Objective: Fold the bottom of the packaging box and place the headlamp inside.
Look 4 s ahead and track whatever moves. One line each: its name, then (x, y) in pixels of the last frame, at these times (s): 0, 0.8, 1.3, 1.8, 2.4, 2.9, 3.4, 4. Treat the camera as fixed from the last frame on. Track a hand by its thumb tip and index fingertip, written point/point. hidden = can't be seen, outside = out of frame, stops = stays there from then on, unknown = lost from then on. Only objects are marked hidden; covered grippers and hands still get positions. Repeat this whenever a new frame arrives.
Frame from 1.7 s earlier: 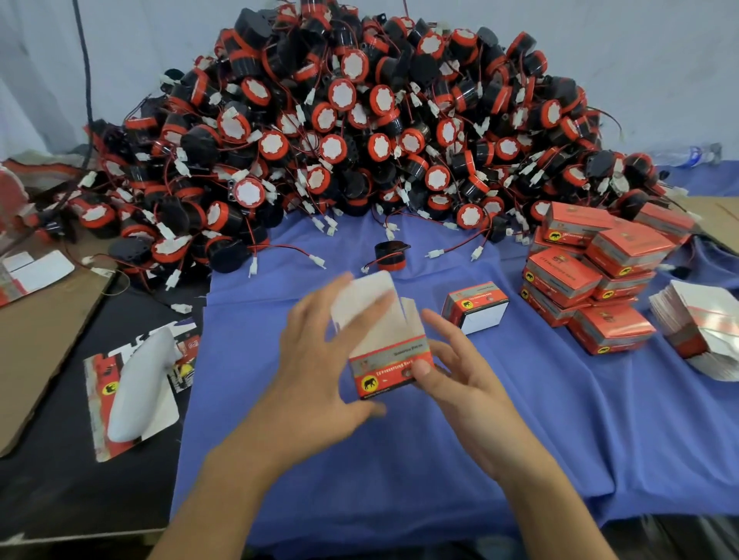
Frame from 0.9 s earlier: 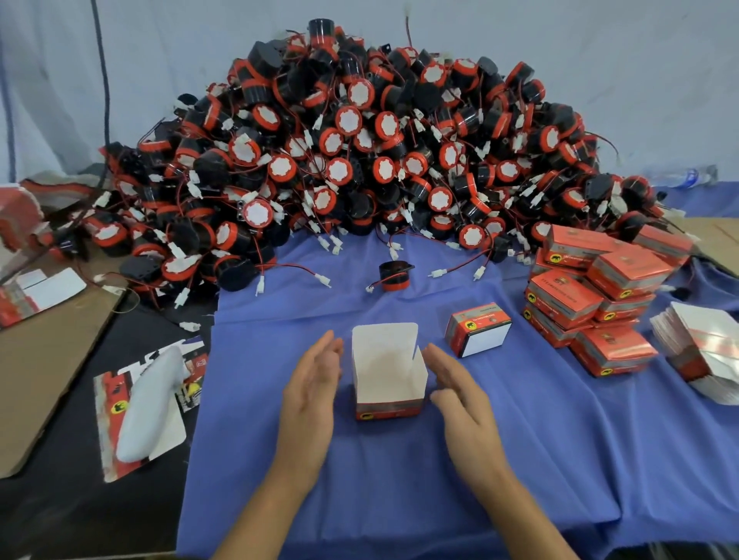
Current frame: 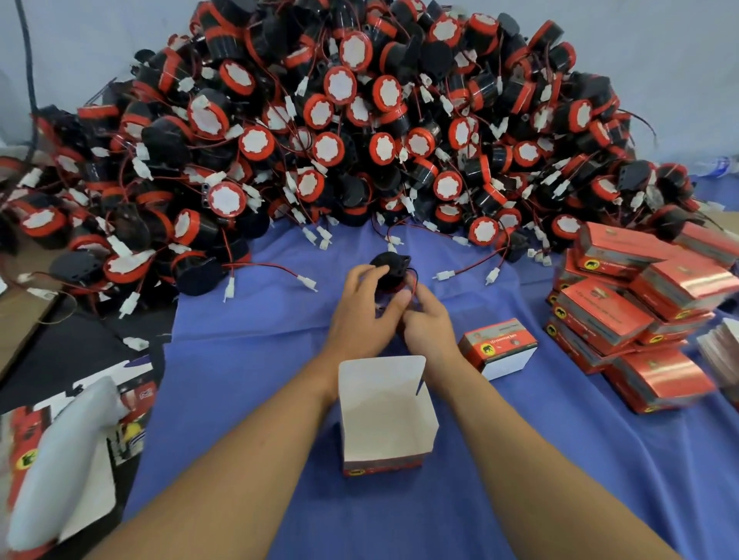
red cardboard packaging box: (386, 423) (386, 423) (386, 423) (386, 423) (382, 421) (380, 413) (388, 404) (395, 411)
red and black headlamp with wire: (391, 271) (402, 252) (419, 370) (398, 407) (420, 401) (397, 418) (398, 425) (403, 427)
left hand: (406, 294)/(387, 270) (395, 248)/(367, 230) (354, 390)/(371, 357) (337, 390)/(358, 387) (318, 413)/(340, 409) (326, 433)/(369, 418) (359, 431)/(415, 391) (397, 420)/(393, 449)
right hand: (400, 320)/(394, 277) (398, 286)/(413, 216) (430, 389)/(421, 318) (420, 420)/(401, 359) (442, 409)/(425, 372) (412, 427)/(402, 387) (398, 477)/(389, 408) (422, 391)/(431, 390)

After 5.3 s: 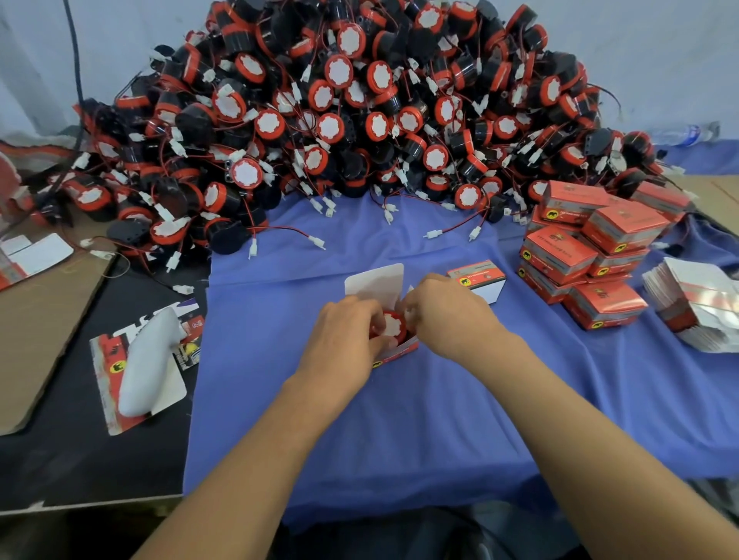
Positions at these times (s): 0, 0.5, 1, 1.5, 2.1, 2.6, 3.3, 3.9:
left hand: (389, 336)/(379, 331) (383, 334)/(385, 338) (380, 333)/(361, 298) (359, 328)/(368, 322) (367, 337)/(373, 323) (386, 359)/(376, 331) (381, 342)/(380, 329) (378, 345)/(376, 342)
right hand: (423, 312)/(407, 324) (414, 309)/(404, 295) (416, 326)/(397, 316) (418, 326)/(406, 320) (413, 333)/(407, 317) (406, 347)/(407, 315) (406, 336)/(401, 310) (405, 343)/(409, 325)

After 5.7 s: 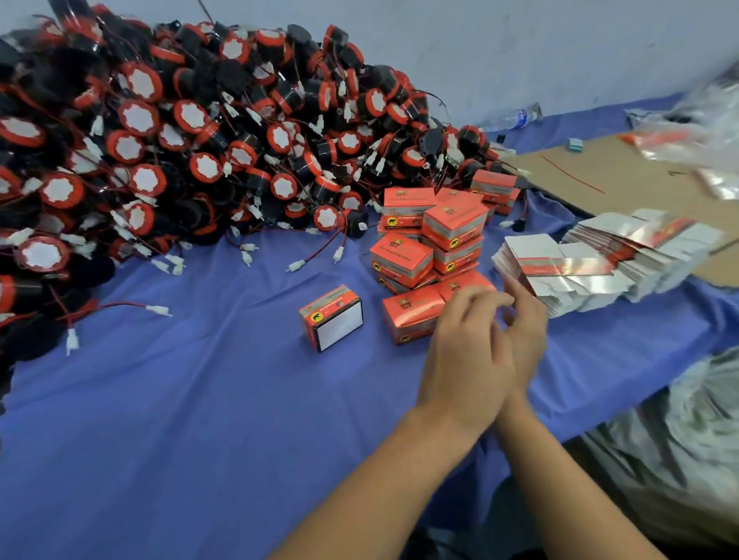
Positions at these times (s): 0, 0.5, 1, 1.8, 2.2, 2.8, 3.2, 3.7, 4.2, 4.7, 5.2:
red cardboard packaging box: (562, 267) (560, 267) (597, 226) (227, 339) (235, 373) (229, 372) (234, 373) (249, 396) (254, 405) (247, 410) (257, 416)
left hand: (488, 322)/(505, 302) (530, 296)/(534, 294) (538, 260)/(542, 258) (117, 399)/(134, 402) (153, 434)/(171, 425) (179, 437)/(174, 402) (165, 440)/(169, 437) (180, 432)/(141, 375) (179, 451)/(138, 412) (144, 435)/(134, 423) (164, 440)/(175, 427)

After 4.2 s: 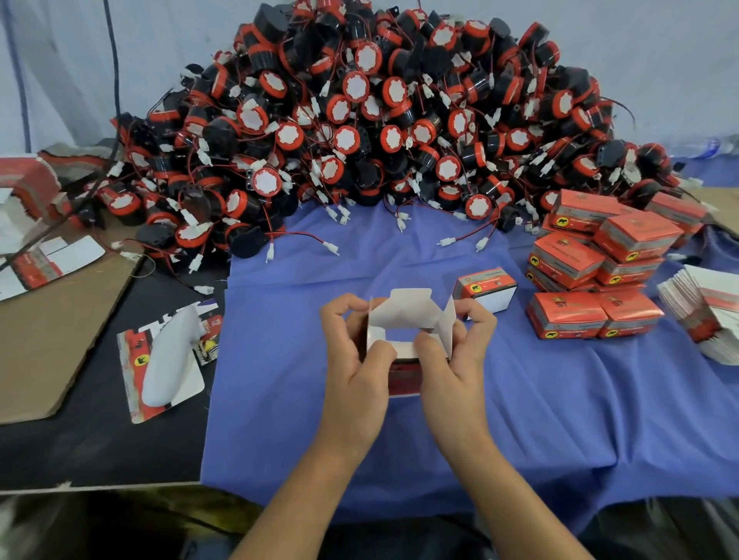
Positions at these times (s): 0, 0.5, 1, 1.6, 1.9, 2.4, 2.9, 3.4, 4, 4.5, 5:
red cardboard packaging box: (406, 344) (401, 347) (407, 355) (403, 353) (417, 357) (416, 382) (388, 340) (396, 360) (375, 351) stops
red and black headlamp with wire: (246, 239) (246, 239) (246, 239) (246, 239) (246, 239) (246, 239) (246, 239) (246, 239) (246, 239) (245, 236) (261, 215)
left hand: (384, 349)/(376, 308) (369, 328)/(366, 315) (378, 337)/(393, 329) (389, 345)/(390, 313) (407, 336)/(416, 326) (419, 385)/(433, 330) (379, 405)/(426, 308) (388, 395)/(349, 306) (285, 266)/(283, 255) (252, 239)/(238, 236) (244, 215)/(241, 218)
right hand: (424, 341)/(439, 310) (421, 327)/(424, 310) (427, 330)/(413, 326) (408, 339)/(408, 326) (452, 312)/(423, 323) (437, 325)/(408, 346) (417, 364)/(423, 316) (395, 411)/(409, 356) (410, 253)/(379, 267) (287, 253)/(272, 237) (291, 224)/(276, 202)

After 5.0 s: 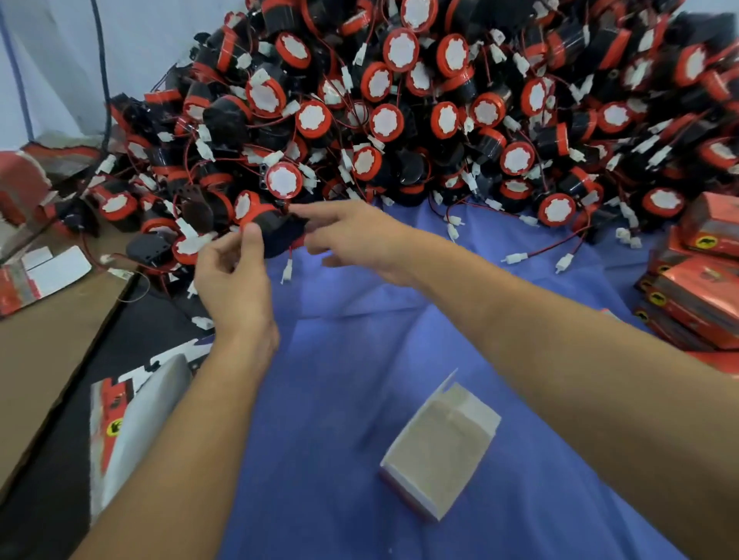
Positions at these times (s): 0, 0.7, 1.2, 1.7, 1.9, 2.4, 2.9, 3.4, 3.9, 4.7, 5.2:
red cardboard packaging box: (440, 450) (440, 450) (440, 450) (448, 418) (451, 418) (448, 406) (441, 409) (441, 414) (440, 422) (437, 409) (436, 412)
red and black headlamp with wire: (271, 231) (480, 469) (449, 461) (449, 445) (453, 454) (462, 458) (447, 452) (448, 449) (440, 441) (449, 455) (452, 462)
left hand: (251, 229)/(247, 233) (495, 464)/(466, 426) (460, 479)/(452, 422) (433, 457)/(441, 417) (430, 456)/(438, 437) (422, 475)/(455, 432) (402, 472)/(462, 411) (397, 457)/(465, 427) (425, 456)/(410, 385) (409, 436)/(425, 408) (425, 440)/(411, 436)
right hand: (312, 243)/(292, 211) (492, 407)/(456, 351) (491, 430)/(477, 353) (481, 425)/(466, 436) (486, 418)/(459, 415) (490, 399)/(459, 375) (471, 395)/(462, 387) (462, 418)/(428, 385) (440, 429)/(405, 386) (455, 418)/(435, 393) (439, 423)/(438, 411)

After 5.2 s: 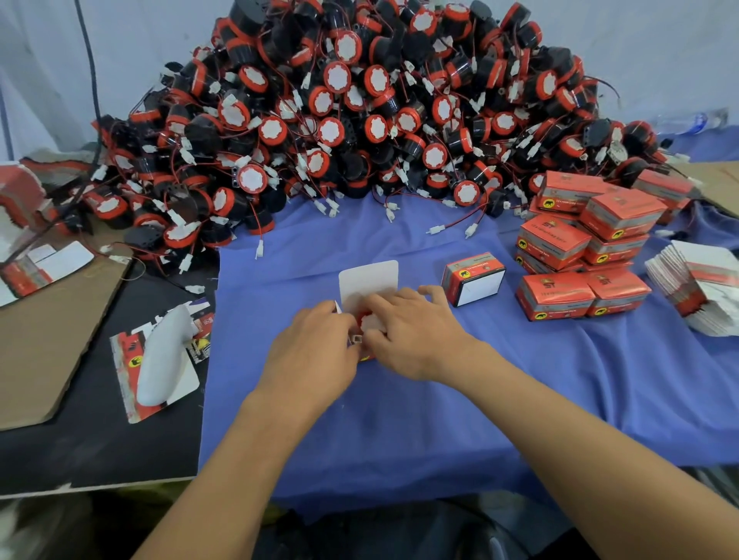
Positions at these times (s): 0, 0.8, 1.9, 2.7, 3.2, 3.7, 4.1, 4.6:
red cardboard packaging box: (369, 320) (374, 321) (373, 328) (376, 336) (380, 343) (378, 341) stops
left hand: (360, 333)/(353, 336) (349, 324)/(352, 338) (345, 331)/(334, 309) (357, 330)/(355, 327) (356, 341)/(365, 326) (369, 362)/(366, 333) (359, 348)/(363, 323) (364, 360)/(360, 320)
right hand: (370, 324)/(371, 321) (372, 343)/(363, 320) (398, 329)/(395, 322) (400, 332)/(395, 330) (402, 333)/(394, 319) (402, 342)/(387, 315) (390, 338)/(381, 315) (391, 339)/(382, 315)

